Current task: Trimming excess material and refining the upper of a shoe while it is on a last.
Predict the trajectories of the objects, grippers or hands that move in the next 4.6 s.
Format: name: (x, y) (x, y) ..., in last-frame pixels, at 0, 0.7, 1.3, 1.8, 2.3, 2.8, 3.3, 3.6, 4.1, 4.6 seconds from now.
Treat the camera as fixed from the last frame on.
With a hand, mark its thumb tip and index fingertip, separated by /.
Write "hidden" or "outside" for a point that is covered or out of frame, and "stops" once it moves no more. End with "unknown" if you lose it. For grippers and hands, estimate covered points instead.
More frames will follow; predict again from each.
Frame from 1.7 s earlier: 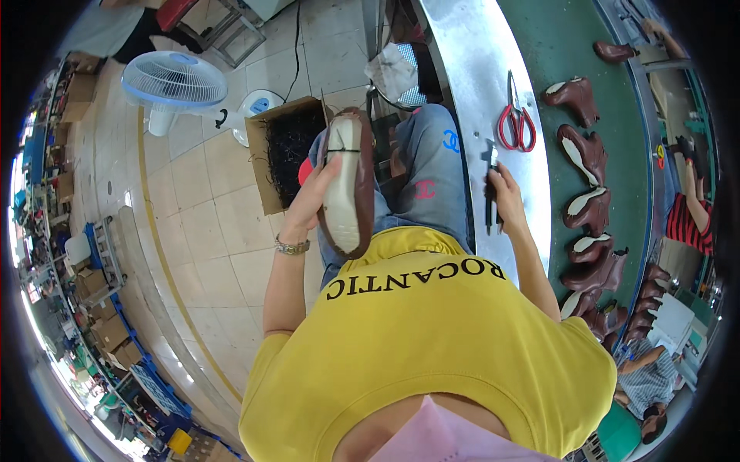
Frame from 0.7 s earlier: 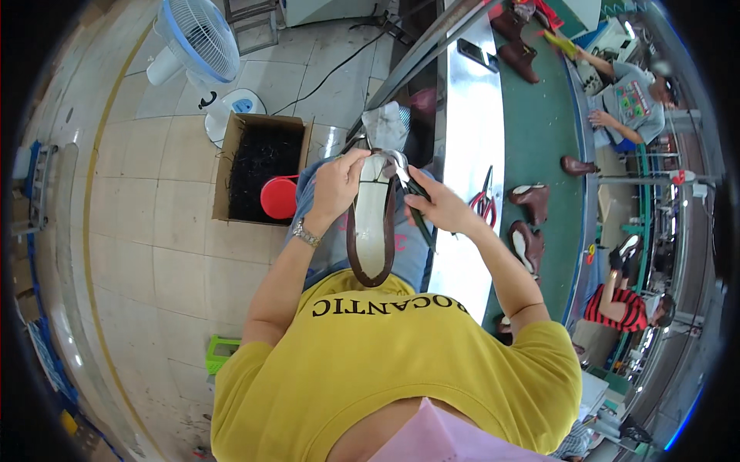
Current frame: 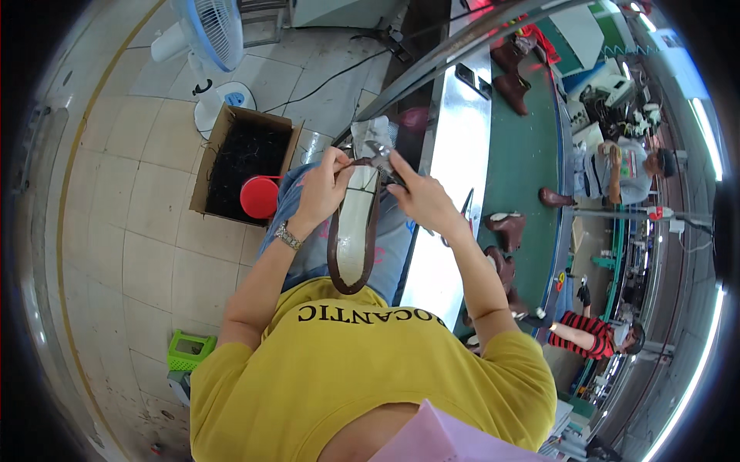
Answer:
green-handled lasting pliers: (391, 171) (410, 184) (446, 197) (446, 197) (446, 197) (446, 197) (445, 195) (373, 223) (379, 236) (384, 179)
red-handled scissors: (465, 210) (465, 210) (458, 227) (409, 263) (418, 276) (443, 271) stops
thin black band: (362, 189) (362, 189) (362, 189) (362, 189) (338, 149) (310, 105) hidden hidden hidden hidden
left hand: (351, 167)/(344, 161) (350, 169)/(340, 157) (365, 193)/(358, 176) (354, 188)/(351, 185) (360, 187)/(360, 185) (316, 100)/(310, 85) (347, 221)/(325, 231) (338, 222)/(325, 231) (346, 198)/(351, 189) (355, 201)/(353, 180)
right hand: (398, 185)/(393, 147) (402, 189)/(414, 156) (450, 242)/(465, 238) (433, 272)/(391, 277) (405, 269)/(403, 276) (448, 226)/(460, 223) (445, 192)/(439, 188) (397, 243)/(374, 210) (386, 251)/(370, 218) (390, 189)/(375, 154)

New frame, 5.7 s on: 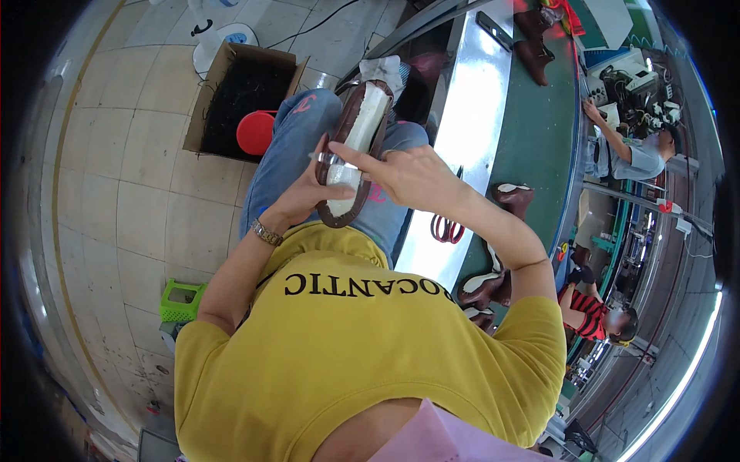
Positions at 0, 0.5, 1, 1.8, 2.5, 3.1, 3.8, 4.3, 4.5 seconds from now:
brown leather boot on a last: (354, 152) (358, 151) (407, 137) (403, 126) (406, 115) (406, 112) (408, 100) (405, 131) (367, 154)
green-handled lasting pliers: (353, 165) (347, 173) (466, 159) (447, 170) (469, 127) (439, 122) (417, 98) (451, 132) (434, 170)
left hand: (350, 186)/(339, 144) (349, 207)/(351, 191) (421, 167)/(432, 134) (398, 146)/(419, 117) (406, 135)/(417, 111) (409, 134)/(415, 114) (383, 125)/(388, 72) (372, 131)/(344, 64) (379, 153)/(357, 124)
right hand: (373, 176)/(340, 142) (375, 200)/(334, 170) (456, 176)/(467, 148) (436, 174)/(444, 146) (458, 136)/(471, 113) (436, 139)/(450, 102) (413, 123)/(430, 82) (446, 153)/(459, 126) (427, 177)/(436, 151)

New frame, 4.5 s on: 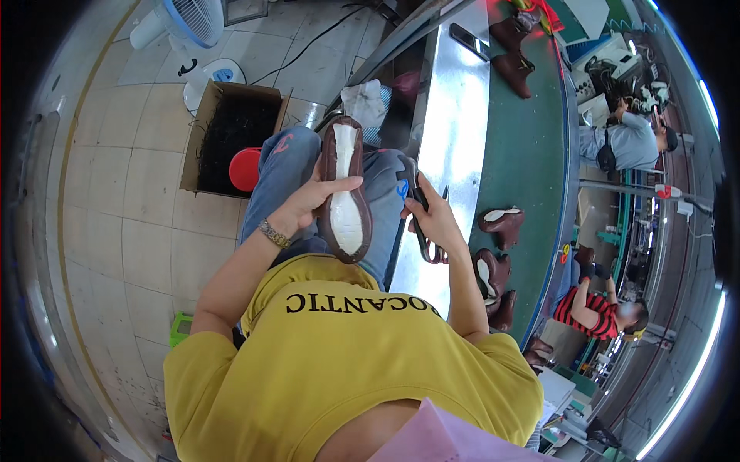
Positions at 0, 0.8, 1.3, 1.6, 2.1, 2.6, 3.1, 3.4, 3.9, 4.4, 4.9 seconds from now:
brown leather boot on a last: (343, 191) (328, 158) (322, 212) (315, 215) (313, 221) (320, 215) (318, 197) (337, 155) (495, 187) (511, 193) (511, 193)
brown leather boot on a last: (513, 72) (513, 72) (513, 72) (513, 72) (513, 72) (513, 72) (513, 72) (513, 72) (513, 72) (513, 72) (516, 87)
green-handled lasting pliers: (415, 196) (443, 170) stops
left hand: (358, 186)/(338, 158) (342, 219)/(331, 126) (332, 256)/(316, 188) (325, 264)/(323, 192) (336, 262)/(323, 241) (349, 262)/(328, 231) (337, 240)/(325, 194) (372, 183)/(363, 157) (324, 128)/(312, 93) (293, 137)/(282, 122) (296, 133)/(286, 120)
right hand: (410, 203)/(418, 175) (345, 226)/(367, 168) (346, 255)/(365, 217) (354, 216)/(379, 176) (333, 210)/(359, 171) (340, 207)/(365, 173) (366, 186)/(373, 161) (363, 230)/(387, 184) (509, 195)/(521, 200) (500, 83)/(513, 83) (514, 84)/(516, 89)

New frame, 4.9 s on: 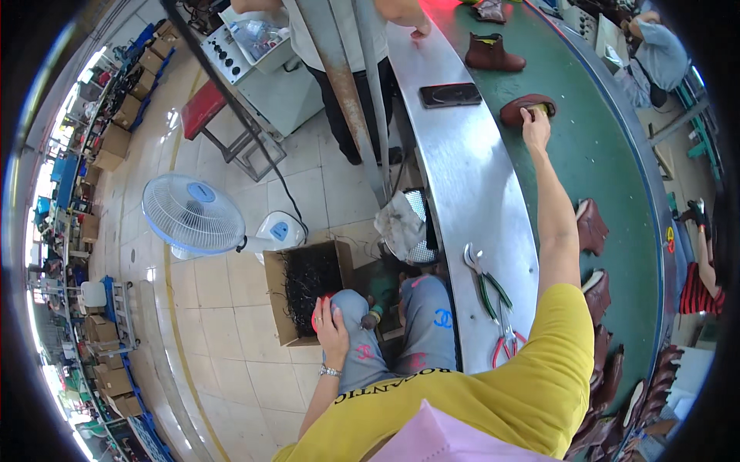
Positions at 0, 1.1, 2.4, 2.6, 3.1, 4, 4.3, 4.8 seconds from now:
brown leather boot on a last: (527, 110) (351, 350) (387, 371) (391, 362) (389, 357) (358, 362) (381, 359) (382, 364)
green-handled lasting pliers: (486, 281) (478, 270) (390, 355) (380, 354) (349, 336) (479, 302) stops
red-handled scissors: (506, 341) (506, 341) (506, 341) (506, 341) (506, 341) (502, 359) (402, 438) (372, 440)
left hand: (338, 311)/(327, 299) (355, 387)/(342, 356) (349, 314)/(362, 303) (355, 314)/(360, 301) (360, 330)/(355, 301) (339, 367)/(334, 368) (352, 374)/(354, 379) (357, 381)/(353, 370)
right hand: (523, 106)/(530, 108) (471, 281)/(486, 258) (392, 362)/(391, 326) (394, 360)/(374, 322) (373, 335)/(348, 308) (504, 366)/(515, 354) (433, 435)/(428, 412) (397, 407)/(413, 415)

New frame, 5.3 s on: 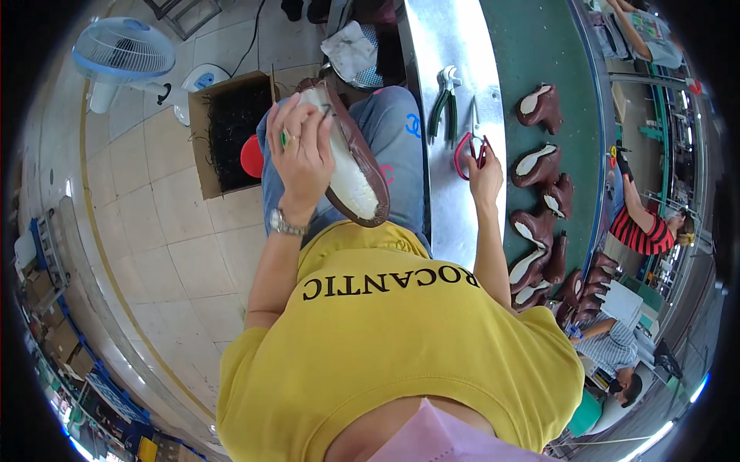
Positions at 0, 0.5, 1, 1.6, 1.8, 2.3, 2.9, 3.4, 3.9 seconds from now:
brown leather boot on a last: (343, 156) (334, 150) (337, 151) (344, 149) (334, 155) (330, 154) (333, 156) (332, 148) (381, 112)
green-handled lasting pliers: (444, 103) (445, 98) (337, 153) (344, 159) (292, 106) (302, 120) (286, 157) (304, 235) (455, 136)
left hand: (326, 117)/(322, 111) (210, 109)/(196, 105) (312, 166)/(310, 181) (318, 135)/(326, 114) (318, 134)/(322, 110) (320, 142)/(317, 116) (316, 162)/(301, 136) (348, 206)/(349, 190) (392, 124)/(398, 95)
right hand: (467, 155)/(484, 149) (443, 89)/(451, 86) (383, 162)/(343, 136) (380, 169)/(338, 144) (336, 121)/(285, 99) (338, 124)/(290, 108) (328, 162)/(278, 143) (361, 213)/(291, 214) (450, 147)/(453, 113)

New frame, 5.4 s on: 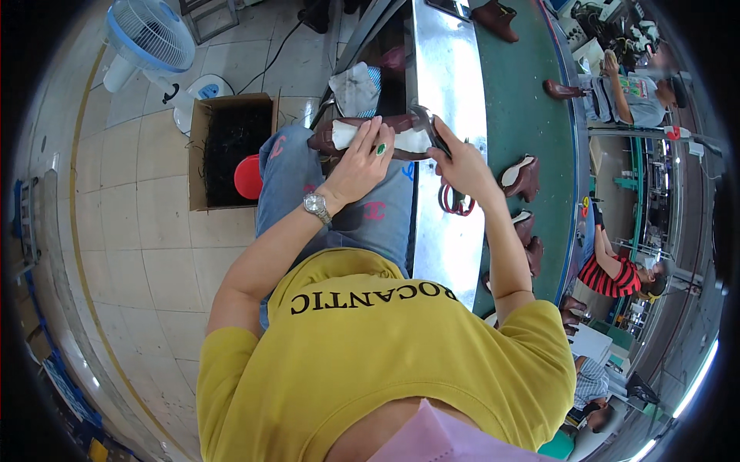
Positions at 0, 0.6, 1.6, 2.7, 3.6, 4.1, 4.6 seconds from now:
brown leather boot on a last: (376, 136) (377, 132) (371, 129) (320, 165) (438, 124) (522, 139) (522, 139)
green-handled lasting pliers: (435, 133) (410, 123) (412, 84) (448, 156) stops
left hand: (384, 155)/(389, 129) (389, 155)/(389, 130) (332, 199)/(314, 165) (298, 194)/(295, 167) (369, 174)/(345, 159) (305, 161)/(293, 136) (302, 154)/(293, 129)
right hand: (435, 153)/(437, 120) (413, 146)/(416, 101) (411, 104)/(414, 68) (331, 216)/(344, 149) (442, 143)/(459, 131) (500, 91)/(499, 92) (479, 13)/(489, 15)

